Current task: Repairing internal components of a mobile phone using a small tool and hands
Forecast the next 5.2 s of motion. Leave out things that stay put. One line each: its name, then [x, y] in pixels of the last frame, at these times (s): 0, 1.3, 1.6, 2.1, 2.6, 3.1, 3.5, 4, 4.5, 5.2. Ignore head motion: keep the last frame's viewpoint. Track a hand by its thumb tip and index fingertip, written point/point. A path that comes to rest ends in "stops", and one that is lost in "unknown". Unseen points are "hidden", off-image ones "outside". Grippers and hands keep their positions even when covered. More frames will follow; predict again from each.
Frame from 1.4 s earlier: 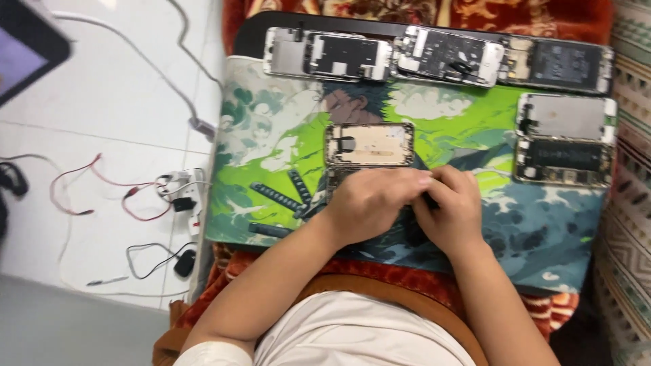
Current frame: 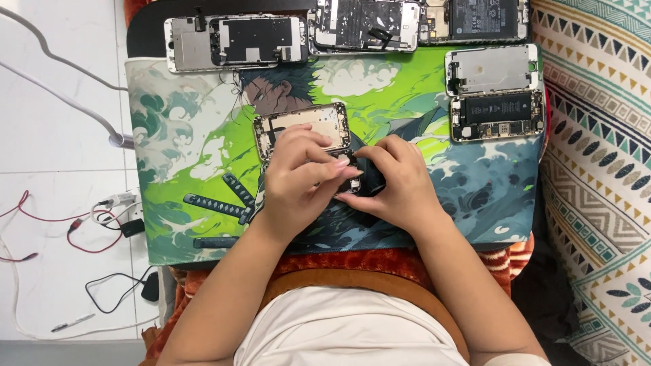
small gray precision screwdriver: [341, 162] hidden [310, 138] [287, 120] [308, 138] [326, 158] stops
left hand: [354, 166]/[348, 165] [345, 172]/[358, 175] [320, 145]/[308, 120] [296, 132]/[272, 98] [325, 152]/[283, 110] [339, 167]/[313, 137] [337, 164]/[316, 139] [337, 167]/[308, 137] stops
right hand: [343, 192]/[355, 155] [345, 192]/[356, 152] [344, 194]/[355, 152] [341, 194]/[353, 152] [348, 170]/[351, 158] [349, 168]/[349, 168] [346, 169]/[347, 164] [348, 170]/[351, 167] stops

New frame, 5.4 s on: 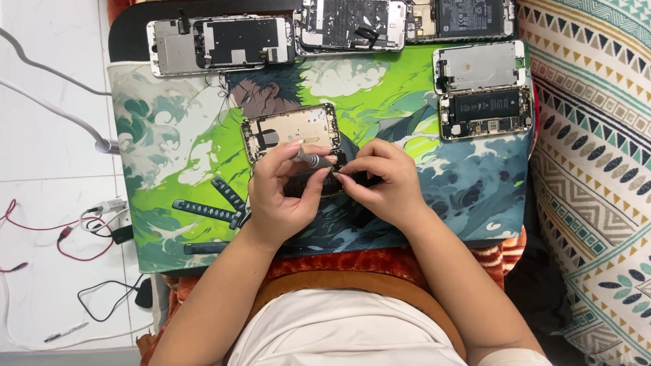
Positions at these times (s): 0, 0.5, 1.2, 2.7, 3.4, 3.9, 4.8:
small gray precision screwdriver: [313, 160] [270, 145] [258, 135] [337, 157] [320, 146] [308, 137] [282, 130]
left hand: [326, 170]/[298, 143] [283, 153]/[255, 130] [274, 146]/[229, 113] [345, 165]/[343, 143] [367, 160]/[365, 163] [315, 144]/[302, 117] [297, 142]/[264, 107]
right hand: [340, 172]/[343, 170] [336, 196]/[345, 158] [338, 196]/[350, 159] [339, 195]/[351, 160] [336, 193]/[354, 162] [338, 195]/[354, 162] [338, 180]/[349, 157]

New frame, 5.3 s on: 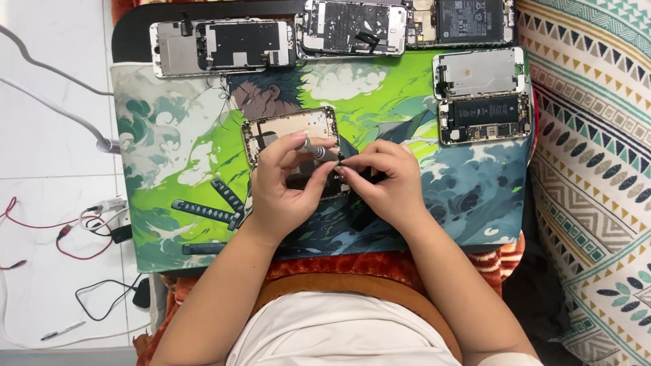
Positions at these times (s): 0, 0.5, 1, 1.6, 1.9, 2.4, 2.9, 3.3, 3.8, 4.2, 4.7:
small gray precision screwdriver: [317, 151] [321, 150] [261, 142] [273, 151] [274, 151] hidden hidden hidden hidden hidden hidden
left hand: [332, 163]/[303, 131] [337, 161]/[316, 129] [274, 151]/[242, 123] [286, 158]/[265, 132] [287, 157]/[268, 132] [292, 154]/[292, 143] [317, 164]/[298, 153] [300, 152]/[306, 155] [313, 157]/[295, 155] [304, 156]/[286, 161] [303, 152]/[295, 159]
right hand: [343, 167]/[343, 163] [346, 167]/[346, 162] [341, 187]/[353, 150] [336, 195]/[348, 153] stops

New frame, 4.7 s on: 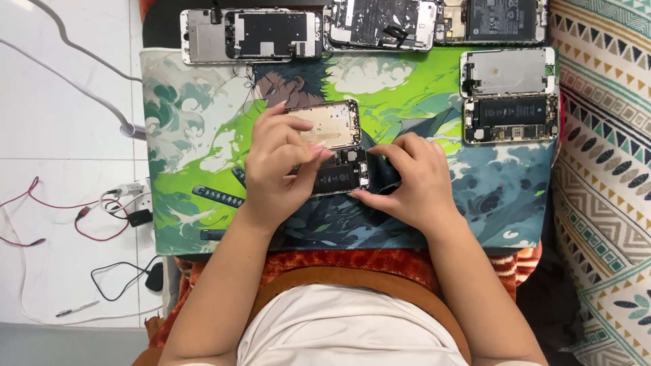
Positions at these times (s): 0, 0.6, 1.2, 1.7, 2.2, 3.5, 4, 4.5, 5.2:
small gray precision screwdriver: hidden [285, 116] [292, 119] [325, 148] [333, 154] [332, 155] [330, 153] [335, 153] [336, 158]
left hand: [330, 146]/[321, 153] [298, 124]/[265, 96] [306, 128]/[270, 96] [341, 163]/[304, 125] [349, 169]/[317, 135] [347, 168]/[315, 137] [346, 166]/[314, 135] [347, 166]/[316, 136] [350, 167]/[330, 142]
right hand: [355, 191]/[372, 151] [356, 191]/[372, 152] [363, 176]/[374, 152] [364, 171]/[364, 169] [362, 170]/[362, 165] [363, 170]/[364, 168] [363, 170]/[365, 168] [363, 171]/[366, 167] [355, 193]/[377, 164]

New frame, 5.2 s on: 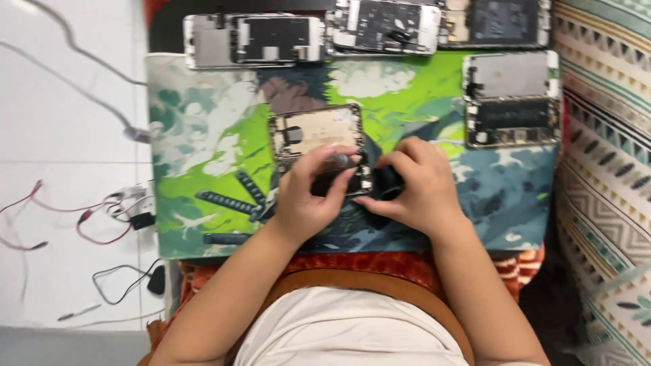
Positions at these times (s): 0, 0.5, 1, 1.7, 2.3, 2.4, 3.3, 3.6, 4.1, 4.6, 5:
small gray precision screwdriver: [340, 161] [357, 162] [364, 167] hidden hidden hidden [294, 112] [294, 119] [323, 134] stops
left hand: [354, 169]/[334, 144] [363, 173]/[355, 145] [368, 174]/[370, 152] [383, 178]/[396, 181] [391, 177]/[386, 177] [382, 179]/[383, 183] [304, 120]/[279, 89] [306, 126]/[269, 94] [331, 142]/[295, 103] [337, 147]/[303, 107] [339, 147]/[305, 107]
right hand: [358, 195]/[381, 166] [360, 192]/[377, 166] [361, 193]/[376, 166] [359, 190]/[379, 164] [361, 189]/[378, 164] [363, 190]/[378, 163] [358, 194]/[374, 167] [361, 178]/[373, 161] [364, 168]/[363, 162] stops

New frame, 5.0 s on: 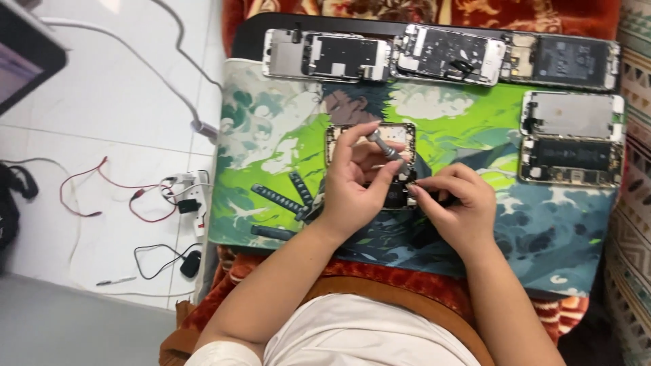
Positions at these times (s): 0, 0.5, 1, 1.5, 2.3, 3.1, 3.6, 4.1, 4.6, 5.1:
small gray precision screwdriver: [388, 149] [385, 151] [386, 153] [387, 153] [405, 174] [402, 175] [406, 177] [412, 180] [418, 184] [424, 187]
left hand: [398, 163]/[373, 124] [393, 161]/[368, 122] [395, 164]/[371, 124] [395, 165]/[373, 127] [408, 183]/[412, 159] [406, 184]/[407, 159] [410, 185]/[414, 160] [432, 191]/[439, 190] [423, 188]/[434, 192] [421, 191]/[437, 172]
right hand: [415, 187]/[419, 181] [416, 187]/[420, 177] [417, 188]/[418, 183] [414, 191]/[417, 182] [404, 212]/[426, 191] stops

